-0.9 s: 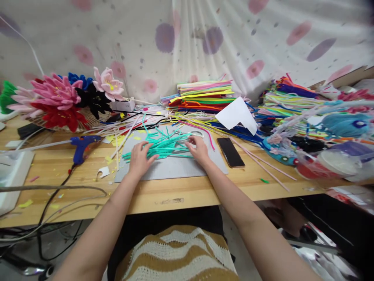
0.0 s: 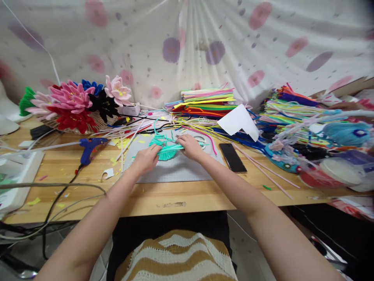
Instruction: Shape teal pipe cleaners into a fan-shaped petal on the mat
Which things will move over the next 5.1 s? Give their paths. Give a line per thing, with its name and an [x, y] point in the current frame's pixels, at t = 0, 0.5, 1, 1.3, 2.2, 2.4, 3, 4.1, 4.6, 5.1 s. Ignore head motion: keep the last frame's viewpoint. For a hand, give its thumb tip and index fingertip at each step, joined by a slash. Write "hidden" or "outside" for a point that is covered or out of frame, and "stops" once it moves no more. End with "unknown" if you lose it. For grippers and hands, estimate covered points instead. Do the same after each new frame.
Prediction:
bunch of teal pipe cleaners: [169, 148] [195, 97] [188, 133] stops
teal pipe cleaner fan petal: [163, 149] [163, 149] [168, 153] [161, 164] [164, 164] [164, 165] [164, 166] [166, 167] stops
single teal pipe cleaner: hidden hidden hidden hidden [172, 142] [173, 144] [178, 152] [182, 156] stops
left hand: [156, 155]/[161, 150] [145, 127]/[140, 124] [166, 140]/[162, 141] [161, 147]/[160, 149] [157, 144]/[157, 142] [158, 145]/[156, 143] [157, 144]/[154, 145] [159, 147]/[156, 146] [159, 147]/[155, 147] [158, 148]/[155, 149]
right hand: [181, 147]/[176, 141] [204, 121]/[204, 125] [198, 142]/[204, 138] [194, 134]/[196, 132] [186, 143]/[186, 145] [182, 146]/[182, 148] [180, 151]/[178, 153] [161, 148]/[160, 150] [161, 149]/[161, 152] [156, 145]/[157, 146]

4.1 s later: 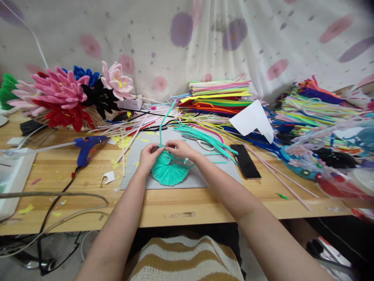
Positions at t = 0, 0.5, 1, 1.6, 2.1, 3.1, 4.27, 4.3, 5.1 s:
left hand: [164, 148]/[161, 147] [165, 149]/[160, 148] [164, 149]/[160, 150] [161, 146]/[160, 148] [165, 149]/[164, 149] [164, 151]/[163, 149] [166, 146]/[168, 150] [166, 146]/[168, 150] [165, 147]/[164, 149]

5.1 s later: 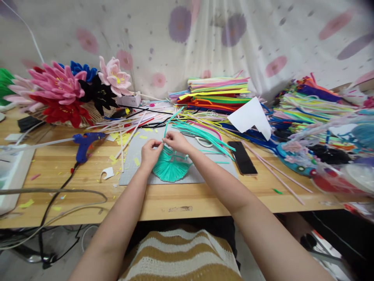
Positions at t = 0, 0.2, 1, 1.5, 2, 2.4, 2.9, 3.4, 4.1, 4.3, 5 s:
left hand: [163, 144]/[162, 145] [162, 144]/[161, 145] [166, 146]/[165, 147] [165, 147]/[164, 147] [166, 147]/[165, 150] [164, 143]/[163, 142] [161, 137]/[159, 139] [164, 142]/[161, 143] [160, 140]/[155, 144] stops
right hand: [163, 140]/[167, 142] [161, 141]/[166, 143] [162, 142]/[166, 143] [162, 142]/[166, 144] [164, 143]/[166, 144] [166, 141]/[165, 143] [163, 145]/[162, 145] [165, 145]/[163, 145] [173, 143]/[171, 144] [173, 139]/[171, 140] [166, 147]/[166, 146]

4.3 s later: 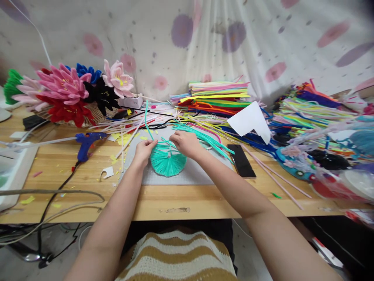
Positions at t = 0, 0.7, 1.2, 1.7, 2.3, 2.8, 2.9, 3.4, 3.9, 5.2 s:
teal pipe cleaner fan petal: [168, 158] [168, 160] [167, 160] [168, 161] [168, 160] [169, 161] [169, 161] [169, 161] [170, 162] [176, 163]
left hand: [161, 140]/[156, 144] [159, 142]/[154, 146] [159, 143]/[157, 141] [160, 143]/[154, 141] [160, 141]/[153, 141] [161, 144]/[159, 143] [161, 144]/[159, 143] [163, 144]/[161, 139] [167, 144]/[163, 136] [175, 149]/[176, 146]
right hand: [173, 140]/[171, 142] [166, 148]/[166, 147] [166, 150]/[167, 149] [165, 150]/[166, 151] [167, 148]/[167, 149] [169, 146]/[169, 149] [169, 145]/[170, 150] [169, 148]/[170, 151] [168, 147]/[169, 147] [175, 140]/[177, 141]

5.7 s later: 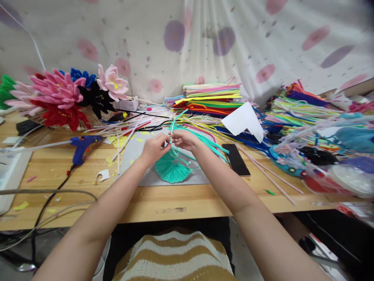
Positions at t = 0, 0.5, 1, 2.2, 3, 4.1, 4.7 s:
left hand: [169, 145]/[170, 144] [173, 145]/[169, 146] [174, 148]/[168, 147] [172, 155]/[172, 155] [165, 147]/[163, 147] [160, 143]/[161, 140] [162, 143]/[160, 143]
right hand: [170, 138]/[170, 135] [166, 141]/[170, 139] [167, 144]/[170, 141] [169, 151]/[164, 145] [164, 147]/[165, 146] [170, 149]/[173, 151] [169, 153]/[172, 155]

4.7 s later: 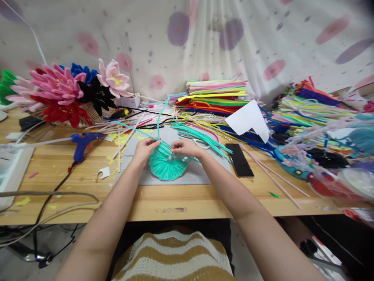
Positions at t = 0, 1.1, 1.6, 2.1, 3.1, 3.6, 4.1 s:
right hand: [171, 152]/[174, 154] [151, 140]/[152, 138] [167, 141]/[167, 141] [170, 146]/[173, 146] [166, 147]/[169, 146] [164, 146]/[166, 147] [165, 149]/[167, 153]

